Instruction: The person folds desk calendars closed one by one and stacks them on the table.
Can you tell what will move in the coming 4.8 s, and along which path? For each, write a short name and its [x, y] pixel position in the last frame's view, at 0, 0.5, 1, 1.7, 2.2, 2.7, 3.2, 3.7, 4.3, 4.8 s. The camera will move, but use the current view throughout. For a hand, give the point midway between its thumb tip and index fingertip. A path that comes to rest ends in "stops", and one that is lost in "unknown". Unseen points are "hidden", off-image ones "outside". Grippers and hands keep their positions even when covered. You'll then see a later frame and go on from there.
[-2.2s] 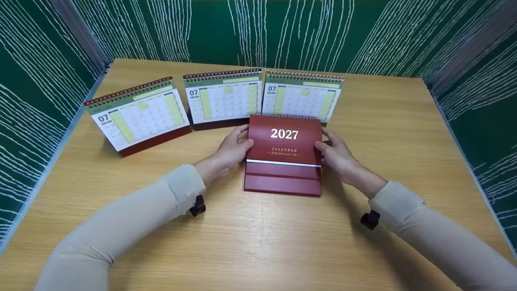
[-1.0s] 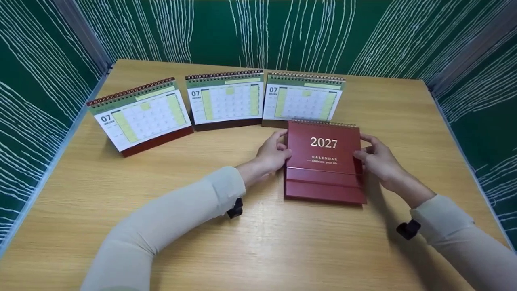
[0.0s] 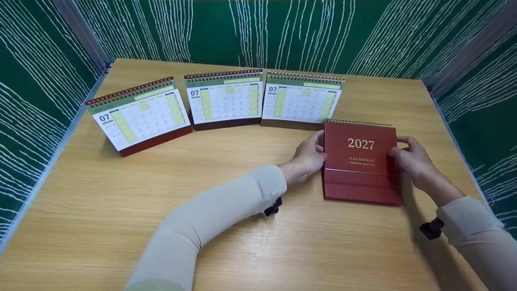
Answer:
left hand: [335, 141] [341, 142] [343, 146] [344, 147] [343, 147] [336, 142] [303, 119] [281, 107] [276, 102] [276, 101]
right hand: [404, 141] [411, 141] [411, 141] [410, 143] [407, 144] [410, 137] [393, 111] [371, 98] [360, 88] [351, 88]

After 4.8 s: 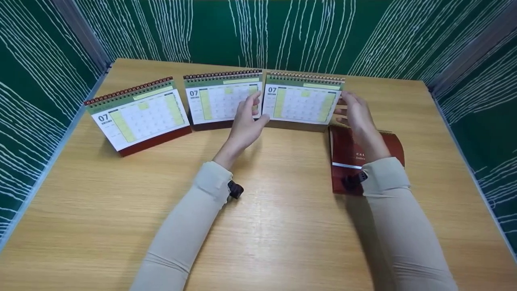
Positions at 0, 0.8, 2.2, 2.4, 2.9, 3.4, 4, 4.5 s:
right hand: [351, 89] [347, 88] [347, 84] [347, 81] [354, 67] [355, 61] stops

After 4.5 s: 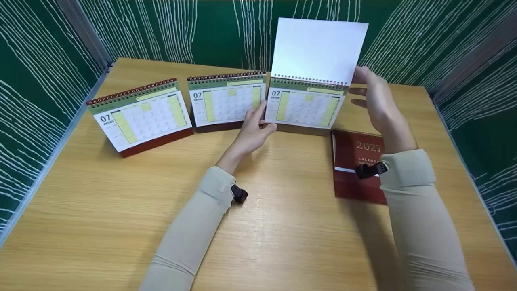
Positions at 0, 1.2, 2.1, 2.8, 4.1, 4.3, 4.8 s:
left hand: [280, 110] [279, 109] [274, 102] [276, 102] stops
right hand: [363, 67] [369, 81] [360, 94] [356, 102] stops

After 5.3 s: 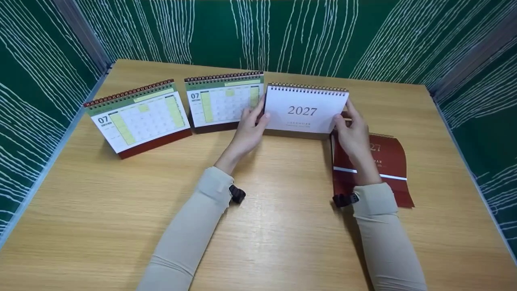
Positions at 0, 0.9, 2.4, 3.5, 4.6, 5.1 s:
white desk calendar with tan base: [304, 112] [304, 116] [285, 138] [277, 151] [275, 155] [274, 156]
left hand: [276, 102] [275, 101] [254, 120] [251, 131] [251, 134] [255, 136]
right hand: [352, 103] [354, 102] [334, 120] [322, 130] [316, 134] [315, 134]

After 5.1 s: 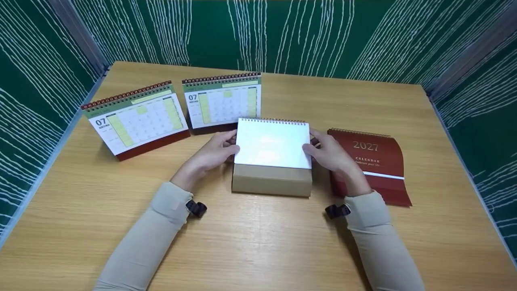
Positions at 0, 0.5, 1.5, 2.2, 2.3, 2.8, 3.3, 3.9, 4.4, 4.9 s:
left hand: [253, 137] [256, 139] [254, 140] [255, 141] [255, 141] [253, 138] [254, 126] [265, 132] [268, 139] unknown
right hand: [313, 135] [312, 137] [311, 142] [312, 142] [313, 142] [317, 139] [317, 128] [301, 135] [294, 143] unknown

